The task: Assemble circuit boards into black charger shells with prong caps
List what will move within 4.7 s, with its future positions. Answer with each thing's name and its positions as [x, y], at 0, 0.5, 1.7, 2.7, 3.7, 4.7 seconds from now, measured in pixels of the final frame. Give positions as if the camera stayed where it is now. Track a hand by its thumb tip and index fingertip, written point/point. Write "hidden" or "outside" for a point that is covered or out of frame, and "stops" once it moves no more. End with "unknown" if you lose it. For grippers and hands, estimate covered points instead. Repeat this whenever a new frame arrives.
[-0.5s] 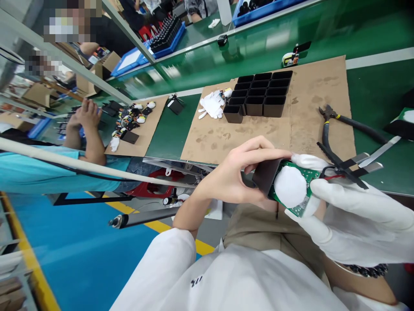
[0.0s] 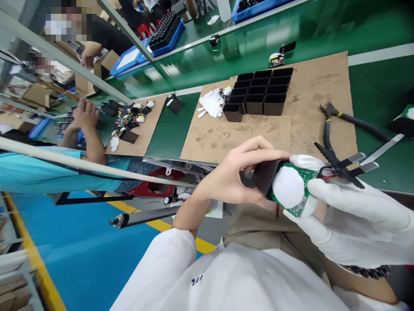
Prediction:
black charger shell: [265, 177] [264, 175] [277, 148] [277, 146] [278, 147] [286, 145]
circuit board with wired prong cap: hidden [287, 184] [278, 146] [279, 144] hidden hidden
circuit board with wired prong cap: [277, 60] [277, 60] [243, 59] [208, 133] stops
left hand: [284, 204]/[298, 161] [280, 199]/[295, 160] [250, 66]/[240, 47] [288, 164]/[282, 132] [265, 155]/[262, 140] [280, 140]/[286, 142]

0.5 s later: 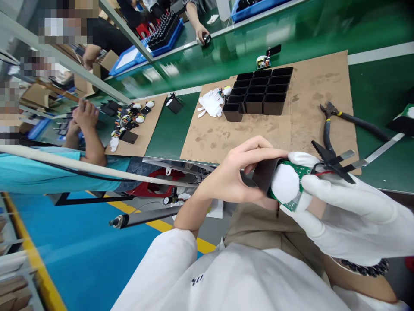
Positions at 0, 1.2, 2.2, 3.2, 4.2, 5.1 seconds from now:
black charger shell: [265, 175] [277, 148] [278, 146] [278, 148] [286, 146] [278, 142]
circuit board with wired prong cap: [287, 184] [278, 145] [279, 143] hidden hidden hidden
circuit board with wired prong cap: [263, 62] [243, 53] [208, 133] stops
left hand: [280, 199]/[295, 160] [250, 65]/[240, 46] [288, 164]/[282, 132] [265, 155]/[262, 140] [280, 140]/[286, 141] [252, 143]/[252, 135]
right hand: [280, 193]/[275, 181] [299, 136]/[299, 128] [286, 138]/[280, 123] [289, 156]/[286, 148] [283, 154]/[279, 147] [296, 137]/[290, 141]

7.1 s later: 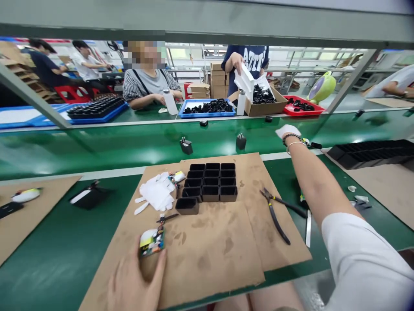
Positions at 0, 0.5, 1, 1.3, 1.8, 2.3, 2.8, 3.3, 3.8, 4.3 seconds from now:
circuit board with wired prong cap: [307, 143] [299, 139] [282, 129] [278, 254] [287, 265] [277, 258] [290, 309] outside outside outside
black charger shell: [188, 206] [188, 206] [186, 204] [225, 245] [241, 256] [243, 252] [252, 292] outside outside outside
left hand: [158, 248]/[138, 237] [159, 250]/[140, 238] [188, 218]/[188, 208] [231, 253]/[226, 246] [251, 283]/[234, 226] [258, 267]/[226, 242] outside/[259, 265] outside/[277, 290] outside/[283, 296] outside/[277, 296]

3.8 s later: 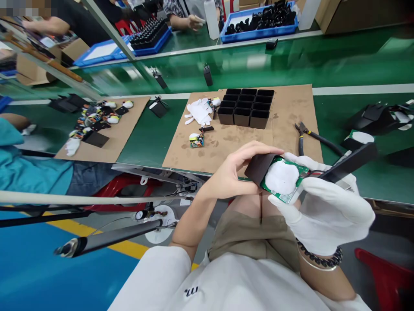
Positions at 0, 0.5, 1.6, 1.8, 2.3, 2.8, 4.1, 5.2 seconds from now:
circuit board with wired prong cap: [283, 178] [276, 176] [262, 180] [263, 189] [273, 179] hidden hidden hidden
black charger shell: [259, 168] [256, 167] [259, 180] [260, 187] [265, 176] [275, 157] [268, 155] [272, 152]
left hand: [268, 192]/[285, 156] [264, 191]/[280, 157] [253, 203]/[268, 169] [245, 210]/[269, 179] [274, 199]/[274, 166] [278, 170]/[275, 150] [263, 160]/[269, 148] [245, 148]/[245, 150]
right hand: [271, 191]/[288, 185] [270, 187]/[277, 182] [289, 171]/[289, 141] [287, 174]/[282, 152] [287, 172]/[284, 154] [276, 160]/[275, 156] [267, 168]/[269, 147] [269, 162]/[270, 152]

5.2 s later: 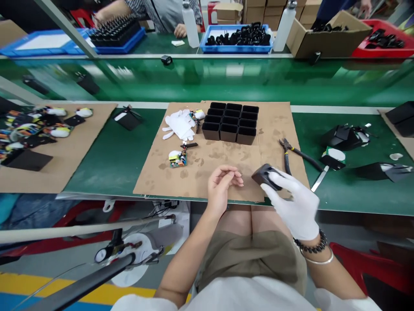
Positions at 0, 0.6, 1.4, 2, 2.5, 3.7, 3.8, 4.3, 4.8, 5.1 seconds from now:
circuit board with wired prong cap: [177, 158] [177, 158] [177, 158] [176, 155] [245, 156] [269, 176] [269, 176] [271, 229] [279, 234] [278, 235]
black charger shell: [266, 177] [267, 161] [256, 128] [243, 85] stops
black charger shell: [211, 130] [211, 130] [211, 130] [211, 130] [211, 130] [224, 176] [225, 174] [245, 220] [255, 227] [254, 225]
left hand: [235, 168]/[235, 169] [192, 172]/[179, 164] [191, 166]/[163, 150] [160, 177]/[156, 174] [193, 156]/[194, 146] [233, 192]/[223, 164] [233, 191]/[224, 165] [258, 238]/[260, 201] [255, 233]/[277, 209] [261, 234]/[277, 208]
right hand: [260, 181]/[260, 171] [279, 161]/[258, 160] unknown

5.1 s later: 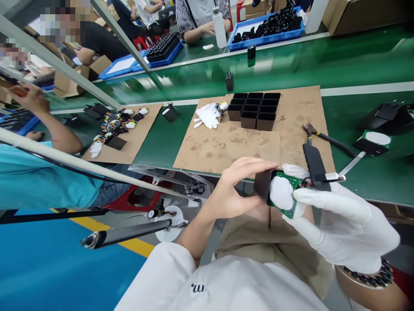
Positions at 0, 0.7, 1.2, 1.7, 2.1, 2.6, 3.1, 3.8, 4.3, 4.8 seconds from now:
circuit board with wired prong cap: [283, 193] [275, 188] [270, 182] [267, 199] [274, 194] [271, 187] [274, 199] [274, 198] [274, 194] [266, 201]
black charger shell: [263, 185] [261, 182] [259, 178] [263, 198] [262, 190] [261, 185] [262, 194] [264, 190] [264, 188] [263, 200]
left hand: [269, 194]/[282, 168] [266, 191]/[277, 167] [267, 191]/[272, 164] [256, 224]/[272, 181] [273, 215]/[275, 176] [270, 210]/[268, 171] [269, 216]/[273, 181] [269, 207]/[275, 178] [269, 202]/[275, 176] [256, 225]/[271, 185]
right hand: [287, 204]/[287, 198] [284, 198]/[277, 191] [277, 190]/[269, 183] [286, 188]/[281, 164] [284, 192]/[284, 158] [266, 210]/[279, 188] [270, 205]/[269, 188] [272, 205]/[269, 183] [270, 200]/[269, 178] [294, 186]/[293, 159]

